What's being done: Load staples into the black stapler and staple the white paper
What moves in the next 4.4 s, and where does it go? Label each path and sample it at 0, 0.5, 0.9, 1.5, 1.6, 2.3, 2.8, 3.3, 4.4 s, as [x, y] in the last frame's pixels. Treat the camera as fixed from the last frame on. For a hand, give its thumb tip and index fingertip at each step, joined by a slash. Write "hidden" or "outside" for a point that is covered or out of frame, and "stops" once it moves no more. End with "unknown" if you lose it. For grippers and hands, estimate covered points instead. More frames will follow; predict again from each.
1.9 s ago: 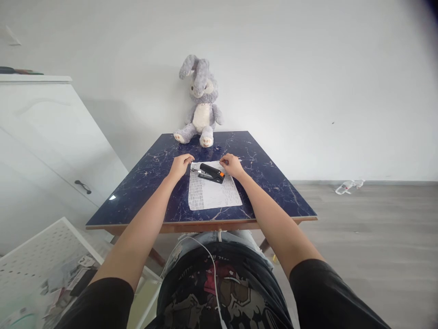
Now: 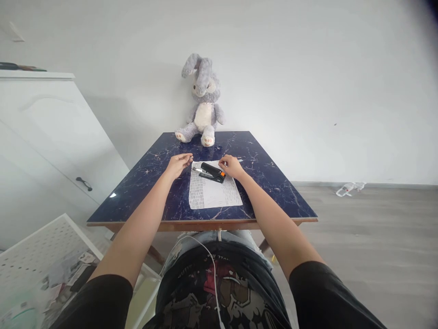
small silver strip of staples: [191, 158] [198, 163] [197, 161] [198, 163] [199, 164] [196, 165] hidden hidden hidden
left hand: [193, 157]/[192, 156] [200, 164]/[200, 162] [201, 164]/[200, 159] [201, 164]/[201, 162] [201, 164]/[201, 163] [200, 167]/[199, 167] [202, 169]/[200, 168] [202, 170]/[201, 169] [204, 180]/[205, 172]
right hand: [220, 164]/[219, 166] [221, 165]/[219, 166] [221, 165]/[219, 167] [221, 166]/[219, 167] [221, 166]/[219, 168] [221, 166]/[218, 168] [221, 167]/[218, 168] [221, 167]/[218, 168] [208, 179]/[207, 175]

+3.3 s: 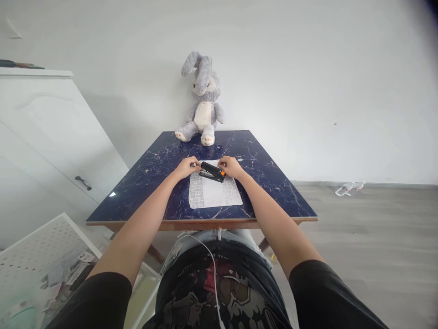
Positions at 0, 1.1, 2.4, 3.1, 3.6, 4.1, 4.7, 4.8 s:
black stapler with orange button: [212, 172] [211, 174] [221, 166] [217, 167] [237, 160] [209, 170] [239, 180] [240, 181]
white printed paper: [214, 185] [214, 185] [210, 188] [211, 189] [215, 183] [209, 188] [238, 190] [238, 190]
left hand: [202, 169]/[200, 168] [204, 179]/[205, 171] [205, 170]/[206, 165] [197, 168]/[200, 165] [198, 168]/[200, 165] [196, 162]/[198, 162] [191, 160]/[193, 162] [185, 159]/[189, 161]
right hand: [221, 166]/[218, 167] [208, 179]/[207, 174] [216, 164]/[217, 165] [209, 171]/[208, 163] [234, 162]/[237, 158] [210, 173]/[212, 169] [236, 158]/[235, 159] [231, 164]/[232, 160]

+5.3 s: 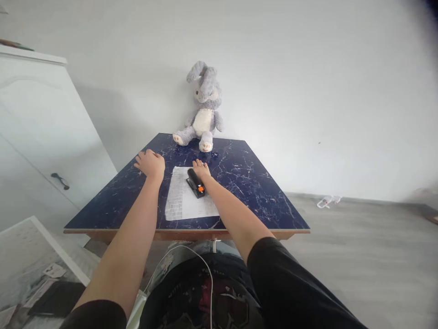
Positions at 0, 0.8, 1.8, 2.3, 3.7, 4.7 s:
black stapler with orange button: [196, 183] [211, 186] [214, 190] [214, 194] [217, 183] [217, 182]
white printed paper: [191, 194] [211, 195] [213, 191] [209, 188] stops
left hand: [154, 157]/[155, 156] [187, 164]/[193, 166] [196, 161]/[202, 167] [196, 157]/[202, 166] [199, 177]/[205, 178] [186, 164]/[189, 160]
right hand: [190, 168]/[193, 163] [209, 176]/[203, 172] [221, 186]/[213, 181] [215, 188]/[210, 180] [217, 178]/[216, 172] [247, 166]/[242, 167]

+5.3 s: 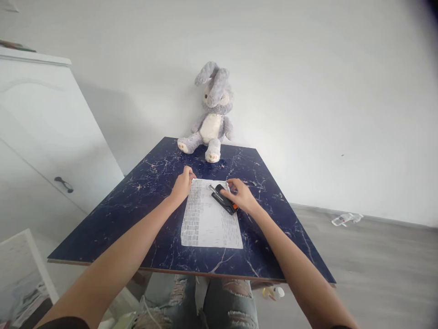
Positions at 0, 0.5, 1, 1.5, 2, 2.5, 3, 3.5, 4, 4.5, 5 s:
black stapler with orange button: [224, 198] [223, 198] [224, 197] [223, 197] [223, 198] [227, 196] [232, 193] [245, 200] [260, 213] [247, 221] [237, 216]
white printed paper: [211, 212] [211, 212] [211, 212] [211, 212] [211, 212] [211, 212] [211, 212] [212, 208] [210, 208] [204, 201] [203, 200]
left hand: [192, 176]/[194, 176] [209, 188]/[215, 189] [209, 187]/[213, 187] [210, 193]/[212, 193] [212, 197]/[214, 197] [211, 201]/[215, 195] [215, 193]/[217, 189] [214, 202]/[216, 191] [218, 220]/[227, 205] [218, 206]/[221, 195] [217, 205]/[221, 195]
right hand: [226, 192]/[227, 185] [224, 201]/[220, 194] [224, 202]/[221, 195] [224, 202]/[220, 195] [225, 202]/[219, 193] [227, 202]/[223, 193] [231, 196]/[229, 187] [242, 203]/[239, 197] [254, 217]/[249, 213] [237, 223]/[241, 220] [229, 220]/[237, 215]

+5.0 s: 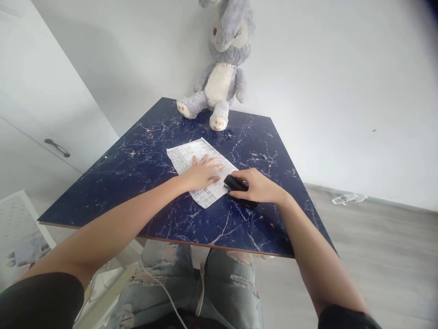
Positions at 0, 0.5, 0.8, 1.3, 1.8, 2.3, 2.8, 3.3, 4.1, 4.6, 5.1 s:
black stapler with orange button: [240, 190] [249, 190] [255, 190] [265, 191] [218, 169] [217, 171] [217, 171] [215, 171] [257, 182] [194, 163] [196, 167]
white printed paper: [203, 171] [202, 170] [202, 170] [207, 175] [219, 189] [218, 189] [218, 189] [218, 189] [257, 200] [194, 181] [197, 185]
left hand: [220, 177]/[224, 167] [218, 178]/[225, 168] [217, 178]/[220, 163] [220, 185]/[222, 165] [201, 150]/[205, 155] [199, 145]/[205, 153] [200, 145]/[206, 153] [199, 145]/[205, 154] [178, 134]/[173, 143] [151, 124]/[151, 134] [158, 127]/[157, 137]
right hand: [232, 193]/[242, 189] [217, 179]/[217, 175] [212, 183]/[217, 177] [266, 192]/[258, 190] [219, 171]/[223, 170] [229, 176]/[221, 172] [229, 175]/[222, 171] [217, 178]/[216, 173] [250, 160]/[255, 152] [192, 145]/[196, 136] [199, 159]/[192, 159]

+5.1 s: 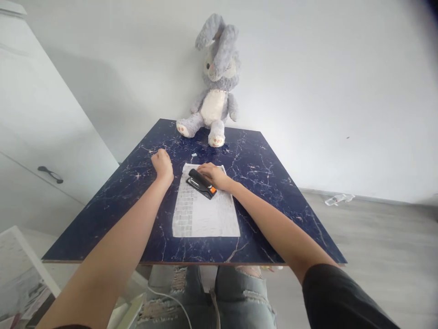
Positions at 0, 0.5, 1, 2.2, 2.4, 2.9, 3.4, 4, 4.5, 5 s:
black stapler with orange button: [202, 184] [228, 186] [228, 185] [220, 176] [220, 172] [230, 182] stops
white printed paper: [205, 202] [233, 203] stops
left hand: [164, 149]/[163, 159] [210, 161]/[215, 168] [207, 158]/[213, 168] [215, 167]/[212, 167] [212, 166]/[209, 166] [213, 165]/[211, 161] [214, 166]/[215, 164] [219, 170]/[218, 165] [218, 169]/[214, 169] [203, 169]/[200, 160]
right hand: [204, 176]/[197, 177] [239, 183]/[228, 175] [239, 198]/[228, 187] [225, 176]/[213, 170] [230, 175]/[219, 167] [232, 189]/[235, 185] [227, 182]/[227, 180] [227, 180]/[225, 170] [235, 168]/[232, 168] [252, 163]/[254, 162]

